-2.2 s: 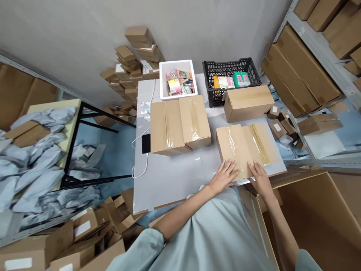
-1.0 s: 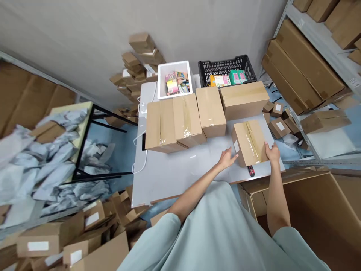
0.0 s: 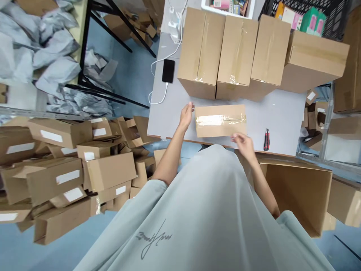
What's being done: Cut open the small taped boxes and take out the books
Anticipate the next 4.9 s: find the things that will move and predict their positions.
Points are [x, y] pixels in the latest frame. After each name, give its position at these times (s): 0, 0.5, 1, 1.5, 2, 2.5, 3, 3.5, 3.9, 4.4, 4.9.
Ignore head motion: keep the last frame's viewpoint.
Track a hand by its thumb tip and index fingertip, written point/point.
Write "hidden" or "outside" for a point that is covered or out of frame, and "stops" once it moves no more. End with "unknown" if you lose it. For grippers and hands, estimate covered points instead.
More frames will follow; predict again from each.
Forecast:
small taped box with white label: [221, 120] [222, 123] [216, 126] [218, 128] [217, 126] [213, 135] [216, 135] [217, 130] [218, 132] [223, 129] [237, 131]
left hand: [190, 102]/[195, 105] [201, 139]/[201, 129] [194, 130]/[193, 123] [190, 132]/[194, 131] [188, 132]/[193, 130] [182, 128]/[191, 125] [182, 129]/[190, 128] [180, 131]/[192, 130] [182, 127]/[194, 126] [186, 127]/[194, 128] [211, 130]/[213, 132]
right hand: [234, 135]/[231, 137] [238, 135]/[238, 133] [237, 136]/[238, 132] [242, 144]/[241, 142] [234, 145]/[234, 144] [239, 138]/[239, 133] [242, 141]/[241, 137] [234, 148]/[233, 141] [240, 138]/[238, 132] [244, 138]/[243, 134] [253, 140]/[255, 132]

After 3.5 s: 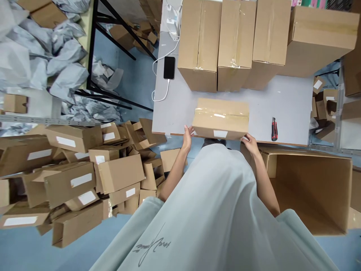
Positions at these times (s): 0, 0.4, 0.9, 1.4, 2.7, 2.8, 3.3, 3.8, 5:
small taped box with white label: [221, 119] [222, 118] [227, 117] [240, 114] [244, 114] [245, 114] [221, 116] [215, 119] [215, 115]
left hand: [183, 124]/[195, 123] [185, 118]/[197, 118] [189, 118]/[198, 120] [215, 119]/[217, 122] unknown
right hand: [240, 138]/[239, 132] [246, 125]/[243, 121] [249, 126]/[248, 123] [260, 125]/[261, 118] [272, 125]/[274, 121] [269, 126]/[272, 120] [242, 128]/[242, 121] [241, 127]/[245, 125] [341, 41]/[337, 46]

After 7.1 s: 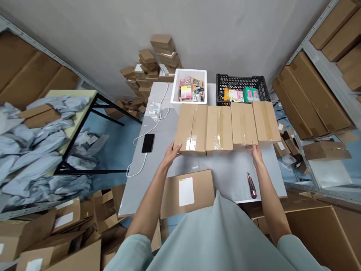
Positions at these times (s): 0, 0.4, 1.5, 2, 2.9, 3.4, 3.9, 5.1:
small taped box with white label: [188, 193] [188, 193] [201, 184] [205, 187] [196, 191] [191, 192] [192, 191] [194, 192]
wide taped cardboard box: [191, 129] [191, 146] stops
red and black utility knife: [252, 185] [252, 185] [252, 185] [254, 182] [244, 180] [192, 191] [189, 192] [228, 185]
left hand: [182, 142]/[179, 140] [172, 154]/[168, 154] unknown
right hand: [252, 141]/[250, 143] [242, 157]/[247, 154] [232, 180]/[227, 177] [250, 181]/[257, 178] [241, 180]/[245, 181] [190, 194]/[198, 188] [191, 192]/[195, 186] [229, 186]/[233, 185]

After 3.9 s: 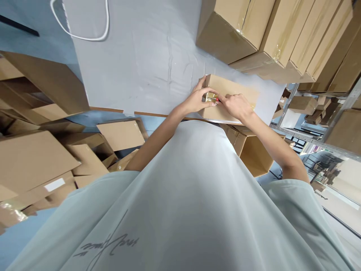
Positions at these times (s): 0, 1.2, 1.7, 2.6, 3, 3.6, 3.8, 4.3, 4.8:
small taped box with white label: [228, 100] [230, 100] [225, 99] [227, 96] [247, 103] [249, 104] [249, 104] [253, 102] [253, 101]
red and black utility knife: [219, 100] [254, 107] [259, 109] [259, 107] [269, 109] [268, 110] [272, 112] [243, 114] [240, 113]
left hand: [216, 106]/[215, 94] [220, 96]/[210, 91] [220, 104]/[208, 93] [197, 89]/[187, 84] [224, 105]/[220, 85] [232, 109]/[234, 83] [230, 107]/[234, 81] [235, 91]/[239, 86] [236, 92]/[241, 85]
right hand: [222, 101]/[219, 97] [255, 108]/[253, 110] [258, 111]/[257, 110] [257, 104]/[249, 111] [267, 107]/[263, 104] [267, 108]/[265, 105] [271, 110]/[271, 106] [243, 118]/[240, 108] [239, 116]/[240, 106]

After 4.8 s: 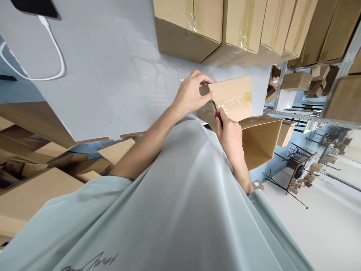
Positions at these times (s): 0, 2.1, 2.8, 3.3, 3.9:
red and black utility knife: [218, 114] [249, 103] [246, 105] [243, 104] [242, 113]
left hand: [210, 94]/[212, 86] [212, 104]/[207, 89] [243, 100]/[240, 95] [244, 102]/[241, 94] [244, 103]/[242, 94]
right hand: [217, 119]/[218, 107] [243, 107]/[242, 102] [249, 107]/[241, 99] [245, 105]/[239, 98] [244, 118]/[240, 115]

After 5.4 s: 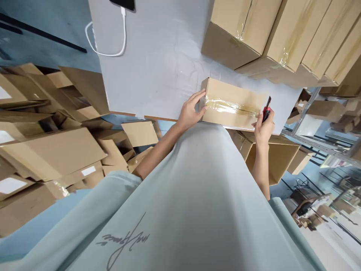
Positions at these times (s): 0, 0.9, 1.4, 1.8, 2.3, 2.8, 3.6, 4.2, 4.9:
small taped box with white label: [234, 105] [229, 103] [231, 104] [232, 103] [229, 105] [218, 102] [245, 112] [249, 114] [249, 112]
red and black utility knife: [267, 110] [219, 106] [215, 102] [246, 109] [262, 114] [268, 115] [278, 116] [277, 124] [234, 120]
left hand: [210, 108]/[209, 92] [210, 108]/[210, 92] [210, 107]/[211, 92] [209, 108]/[208, 92] [213, 100]/[204, 92] [200, 95]/[189, 87] [220, 106]/[218, 94] [236, 97]/[235, 92] [234, 98]/[233, 91]
right hand: [261, 111]/[260, 109] [220, 109]/[221, 106] [216, 103]/[217, 102] [251, 110]/[247, 111] [264, 115]/[259, 114] unknown

